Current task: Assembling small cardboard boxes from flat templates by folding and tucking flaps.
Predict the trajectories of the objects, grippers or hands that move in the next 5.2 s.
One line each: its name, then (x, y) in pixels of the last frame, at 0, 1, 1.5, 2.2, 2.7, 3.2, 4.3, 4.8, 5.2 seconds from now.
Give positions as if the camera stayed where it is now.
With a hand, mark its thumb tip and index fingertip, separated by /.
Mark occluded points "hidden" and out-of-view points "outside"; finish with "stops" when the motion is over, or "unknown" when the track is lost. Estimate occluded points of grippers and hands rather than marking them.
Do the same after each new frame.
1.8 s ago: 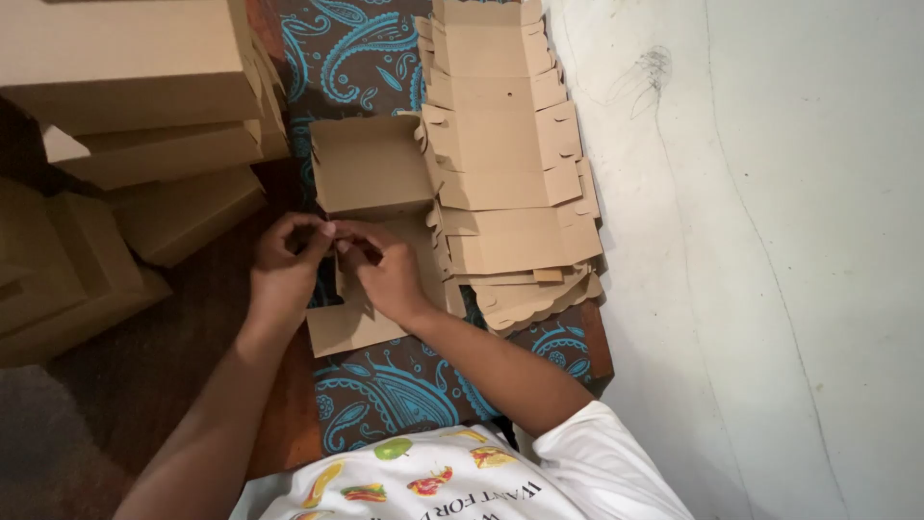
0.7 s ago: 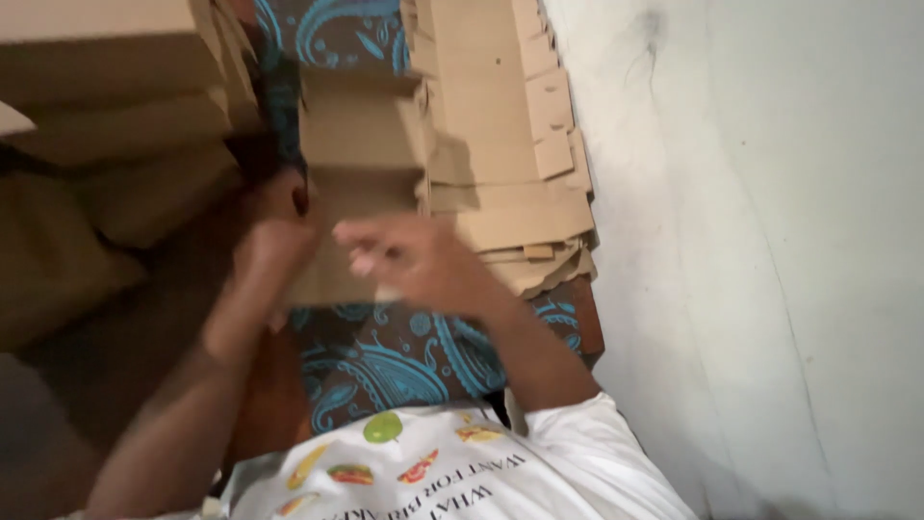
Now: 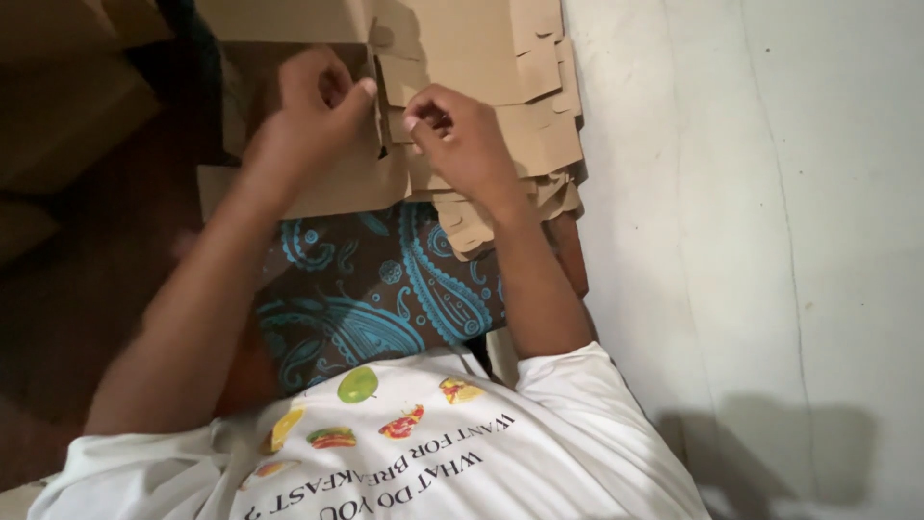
small folded cardboard box: (300, 79) (287, 87) (284, 67) (300, 33) (294, 37) stops
left hand: (363, 88)/(342, 99) (377, 186)/(363, 191) (351, 182)/(367, 193) (391, 145)/(382, 120) (385, 145)/(381, 120) (393, 146)/(390, 121) (386, 142)/(386, 121) (381, 140)/(383, 117) (375, 142)/(375, 112)
right hand: (408, 125)/(404, 125) (391, 116)/(382, 96) (389, 104)/(382, 91) (394, 111)/(383, 85) (386, 121)/(387, 96) (389, 120)/(384, 104) (381, 129)/(378, 109) (394, 138)/(395, 107) (393, 128)/(393, 114)

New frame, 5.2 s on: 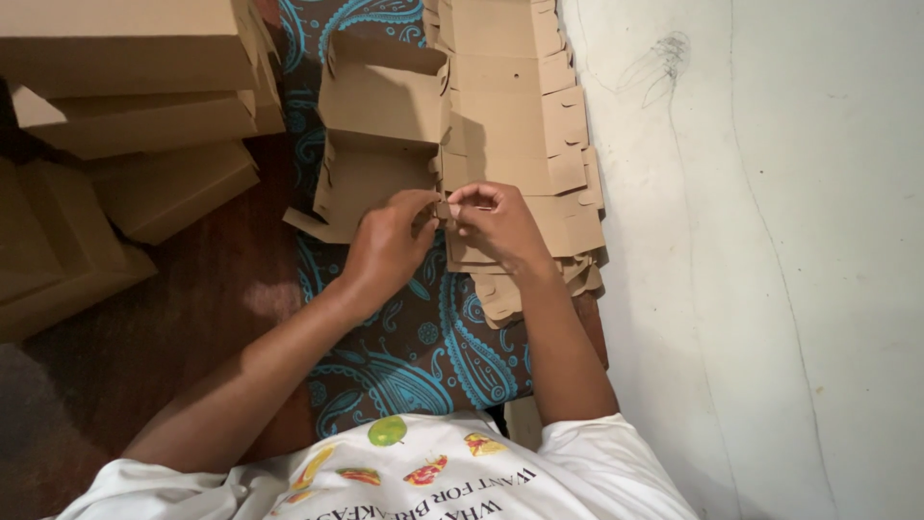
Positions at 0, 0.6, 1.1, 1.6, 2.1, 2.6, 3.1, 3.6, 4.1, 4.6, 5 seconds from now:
small folded cardboard box: (381, 140) (382, 141) (386, 144) (391, 145) (388, 144) (380, 142) (374, 149) (370, 155) (374, 164) (386, 153) (388, 151)
left hand: (434, 221)/(436, 197) (439, 223)/(444, 201) (432, 222)/(436, 209) (434, 224)/(437, 211) (429, 220)/(438, 206) (420, 208)/(420, 193) (317, 219)/(314, 212) (336, 216)/(322, 225) (328, 220)/(325, 215) (350, 226)/(348, 229) (351, 219)/(352, 226)
right hand: (449, 211)/(449, 199) (447, 215)/(441, 207) (444, 222)/(443, 220) (438, 228)/(434, 227) (440, 231)/(443, 212) (460, 210)/(456, 178) (448, 215)/(440, 208) (344, 273)/(358, 260) (368, 258)/(387, 273) (356, 238)/(365, 232) (355, 241)/(356, 233)

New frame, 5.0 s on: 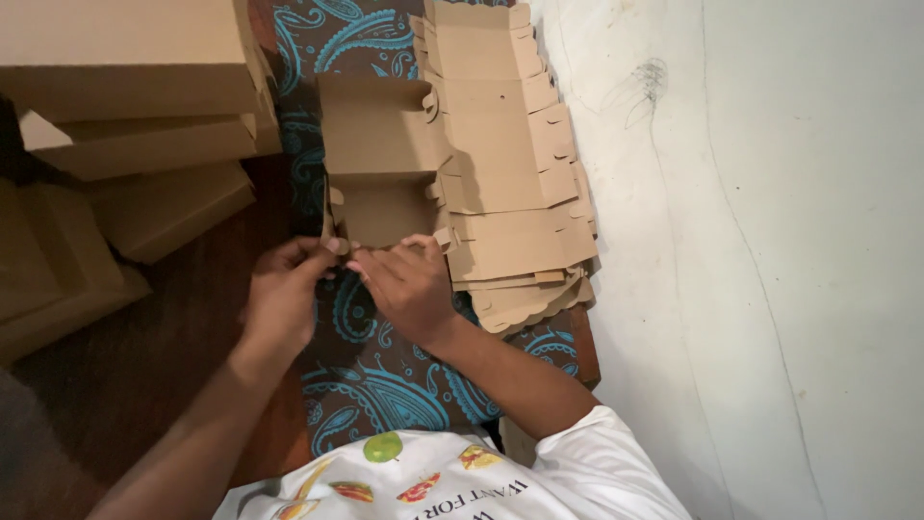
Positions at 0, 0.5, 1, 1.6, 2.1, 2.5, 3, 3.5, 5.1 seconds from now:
small folded cardboard box: (384, 173) (382, 177) (375, 182) (370, 191) (368, 199) (382, 210) (379, 248) (378, 251) hidden
left hand: (348, 239)/(348, 245) (343, 249)/(345, 251) (342, 253)/(339, 250) (345, 240)/(336, 256) (318, 193)/(301, 178) (319, 207)/(317, 164) (301, 283)/(328, 220) (329, 300)/(345, 258) unknown
right hand: (353, 261)/(354, 252) (350, 266)/(353, 251) (356, 268)/(355, 264) (349, 292)/(345, 246) (440, 173)/(457, 135) (435, 210)/(462, 140) (452, 266)/(418, 239) (440, 289)/(420, 273) (471, 250)/(550, 202)

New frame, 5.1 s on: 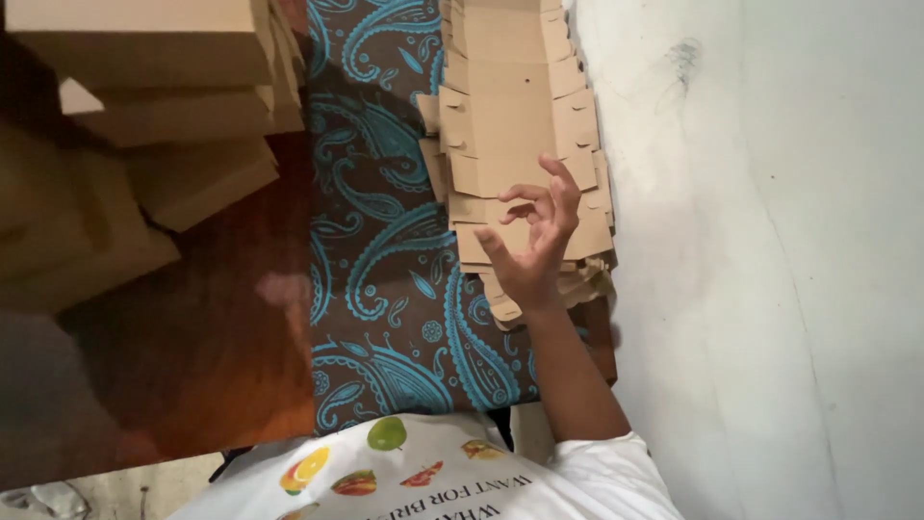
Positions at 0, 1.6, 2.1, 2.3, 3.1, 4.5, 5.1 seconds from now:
flat cardboard box template: (510, 84) (510, 84) (525, 130) (523, 135) (364, 228) (393, 262) (407, 253)
right hand: (479, 228)/(560, 180) (529, 185)/(543, 156) (478, 200)/(484, 171) (484, 191)/(480, 175) (421, 395)/(412, 342) (449, 158)/(449, 162) (462, 147)/(474, 167)

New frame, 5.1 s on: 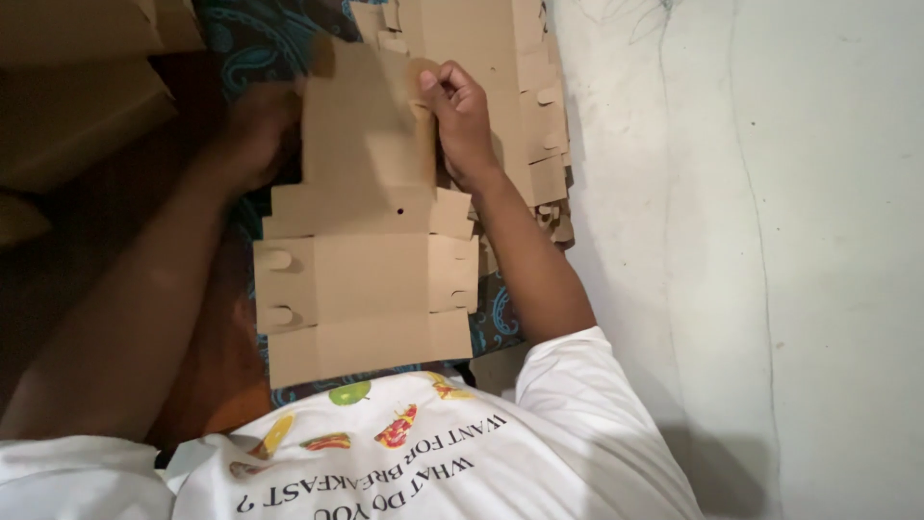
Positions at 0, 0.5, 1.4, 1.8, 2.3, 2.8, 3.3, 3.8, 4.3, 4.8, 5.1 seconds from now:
flat cardboard box template: (371, 214) (363, 191) (369, 165) (369, 138) (355, 104) (360, 84) (366, 56) (360, 41) (345, 1) outside outside
left hand: (312, 85)/(315, 115) (309, 90)/(314, 104) (320, 108)/(313, 139) (315, 120)/(319, 136) (308, 86)/(299, 120) (293, 75)/(312, 97) (310, 95)/(304, 104) (315, 101)/(317, 104) (322, 95)/(324, 101) (339, 125)/(339, 119) (326, 110)/(327, 96)
right hand: (423, 73)/(436, 98) (418, 87)/(438, 116) (426, 91)/(455, 119) (432, 77)/(452, 109) (416, 97)/(429, 117) (416, 88)/(432, 115) (428, 89)/(432, 112) (419, 96)/(415, 125) (423, 93)/(420, 113) (420, 78)/(413, 95) (392, 106)/(413, 56)

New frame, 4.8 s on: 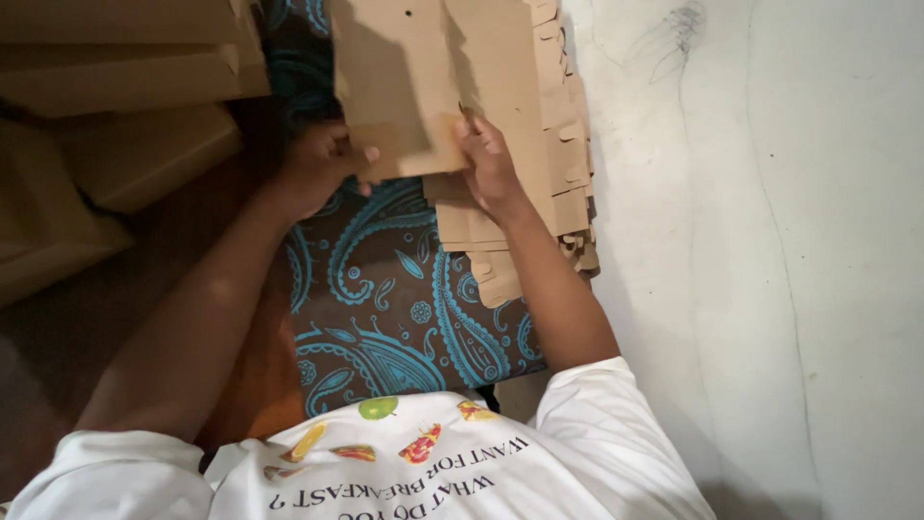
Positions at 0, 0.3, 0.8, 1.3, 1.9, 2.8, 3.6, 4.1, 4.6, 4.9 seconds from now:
flat cardboard box template: (393, 36) (386, 42) (340, 114) (361, 184) (362, 172) (388, 235) (378, 233) (380, 195) (371, 184) (367, 179)
left hand: (380, 155)/(381, 150) (370, 142)/(371, 130) (327, 254)/(309, 200) (305, 259)/(293, 258) (318, 88)/(324, 82) (341, 108)/(315, 82) (325, 123)/(359, 109) (313, 118)/(337, 90) (340, 133)/(343, 98) (340, 136)/(341, 114)
right hand: (454, 113)/(448, 128) (428, 137)/(448, 95) (397, 234)/(397, 201) (454, 213)/(467, 229) (418, 68)/(398, 34) (421, 117)/(420, 101) (416, 145)/(398, 132) (426, 152)/(410, 97) (410, 166)/(414, 85) (405, 161)/(416, 84)

